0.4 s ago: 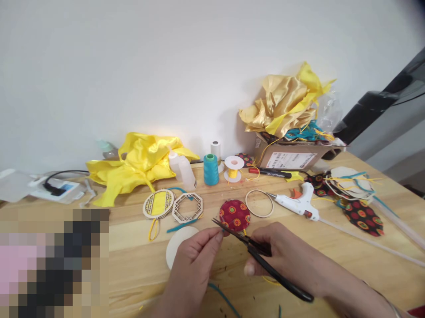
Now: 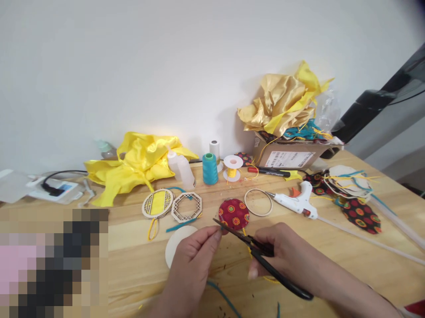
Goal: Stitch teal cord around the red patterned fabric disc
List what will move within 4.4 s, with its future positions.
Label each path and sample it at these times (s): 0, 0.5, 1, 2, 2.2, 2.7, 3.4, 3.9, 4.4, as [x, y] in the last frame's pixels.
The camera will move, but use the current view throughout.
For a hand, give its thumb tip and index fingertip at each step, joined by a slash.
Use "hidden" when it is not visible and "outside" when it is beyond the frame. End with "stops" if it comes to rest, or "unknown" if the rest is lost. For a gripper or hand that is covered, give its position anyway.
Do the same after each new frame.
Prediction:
black scissors: [258, 252] [332, 258] [332, 250] stops
long teal cord: [215, 287] [211, 284] [213, 288] [214, 282] [214, 281] [216, 280] [216, 279] [212, 275] [216, 278]
left hand: [222, 230]/[228, 230] [198, 215]/[218, 221] [200, 218]/[223, 219] [210, 226]/[215, 232] [210, 225]/[215, 230] [207, 223]/[213, 233] [213, 223]/[218, 234] [208, 222]/[213, 230] [218, 231]/[224, 237]
right hand: [250, 270]/[263, 270] [338, 263]/[333, 268] [222, 247]/[213, 231] [247, 226]/[248, 232] [246, 223]/[246, 230] [234, 229]/[237, 240] [227, 218]/[225, 225] [223, 203]/[233, 224] [215, 210]/[225, 221]

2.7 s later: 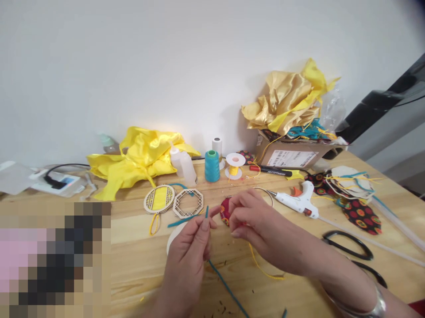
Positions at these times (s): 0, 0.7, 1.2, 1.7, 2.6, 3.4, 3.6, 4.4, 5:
long teal cord: [218, 275] [217, 274] [214, 270] [218, 273] [218, 277] [213, 268] [213, 269] [216, 274] [217, 274]
left hand: [209, 219]/[215, 230] [215, 220]/[220, 230] [211, 218]/[215, 226] [221, 227]/[226, 233] [218, 226]/[224, 232] [212, 217]/[216, 220] [210, 216]/[216, 222] [219, 226]/[224, 239] [218, 226]/[224, 238]
right hand: [236, 225]/[239, 236] [229, 214]/[228, 222] [226, 200]/[235, 220] [218, 206]/[228, 217] [232, 188]/[236, 196] [229, 220]/[238, 229] [225, 239]/[234, 245] [220, 206]/[227, 219] [218, 225]/[213, 219]

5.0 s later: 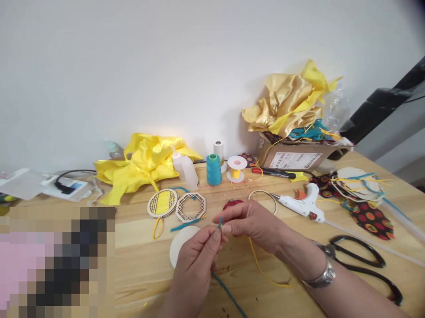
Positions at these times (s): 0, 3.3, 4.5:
left hand: [220, 230]/[226, 243] [234, 257]/[258, 261] outside
right hand: [219, 230]/[215, 223] [257, 298]/[250, 314] [204, 223]/[205, 229]

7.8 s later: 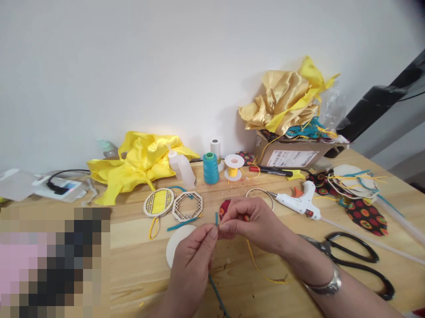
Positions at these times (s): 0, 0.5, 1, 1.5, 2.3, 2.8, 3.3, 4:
long teal cord: [212, 284] [214, 285] [214, 288] [226, 271] [227, 269] [219, 281] [209, 276] [191, 196]
left hand: [216, 230]/[224, 244] [218, 232]/[224, 238] [222, 232]/[229, 238] [213, 230]/[215, 213] [221, 228]/[227, 240] [214, 222]/[218, 230] [207, 217]/[211, 229] [190, 203]/[198, 209]
right hand: [217, 227]/[222, 233] [223, 205]/[221, 224] [218, 230]/[218, 226] [235, 202]/[241, 208] outside [246, 298]/[232, 282] [218, 184]/[198, 213] [213, 139]/[187, 160]

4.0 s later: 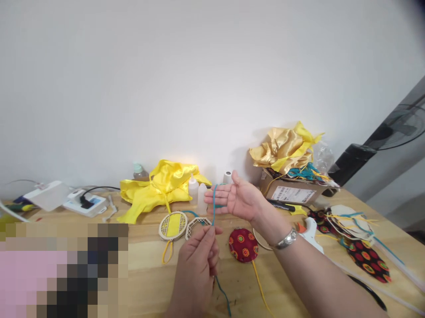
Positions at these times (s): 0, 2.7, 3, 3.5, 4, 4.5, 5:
black scissors: [364, 288] [364, 288] [364, 288] [364, 288] [345, 298] outside outside
long teal cord: [214, 221] [256, 316] [253, 309] outside outside outside outside
right hand: [233, 173]/[212, 189] [260, 273]/[266, 287] [254, 295]/[257, 303] [254, 285]/[256, 300] [370, 317]/[350, 291] outside outside

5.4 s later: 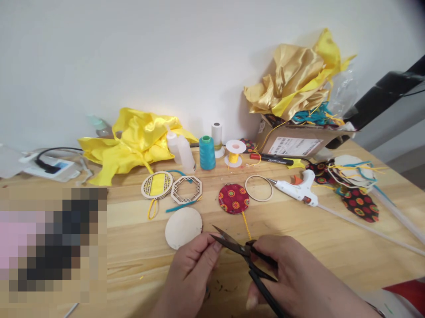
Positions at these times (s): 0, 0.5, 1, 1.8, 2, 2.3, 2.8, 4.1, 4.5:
black scissors: [254, 261] [253, 258] [332, 243] [329, 237] stops
long teal cord: [204, 278] [205, 264] [205, 252] [219, 257] [216, 248] [212, 237] [206, 219] [211, 220] [211, 220]
left hand: [220, 240]/[229, 247] [220, 240]/[225, 255] [196, 221]/[219, 223] [212, 240]/[229, 224] [224, 247]/[230, 224] [231, 248]/[235, 233] [212, 227]/[216, 233] [215, 228]/[222, 230] [214, 227]/[219, 230]
right hand: [249, 286]/[257, 291] [251, 281]/[265, 283] [337, 246]/[331, 240] [227, 238]/[229, 253] [229, 234]/[231, 247] [229, 234]/[232, 246] [243, 225]/[233, 227] [228, 241]/[221, 249] [227, 241]/[220, 250]

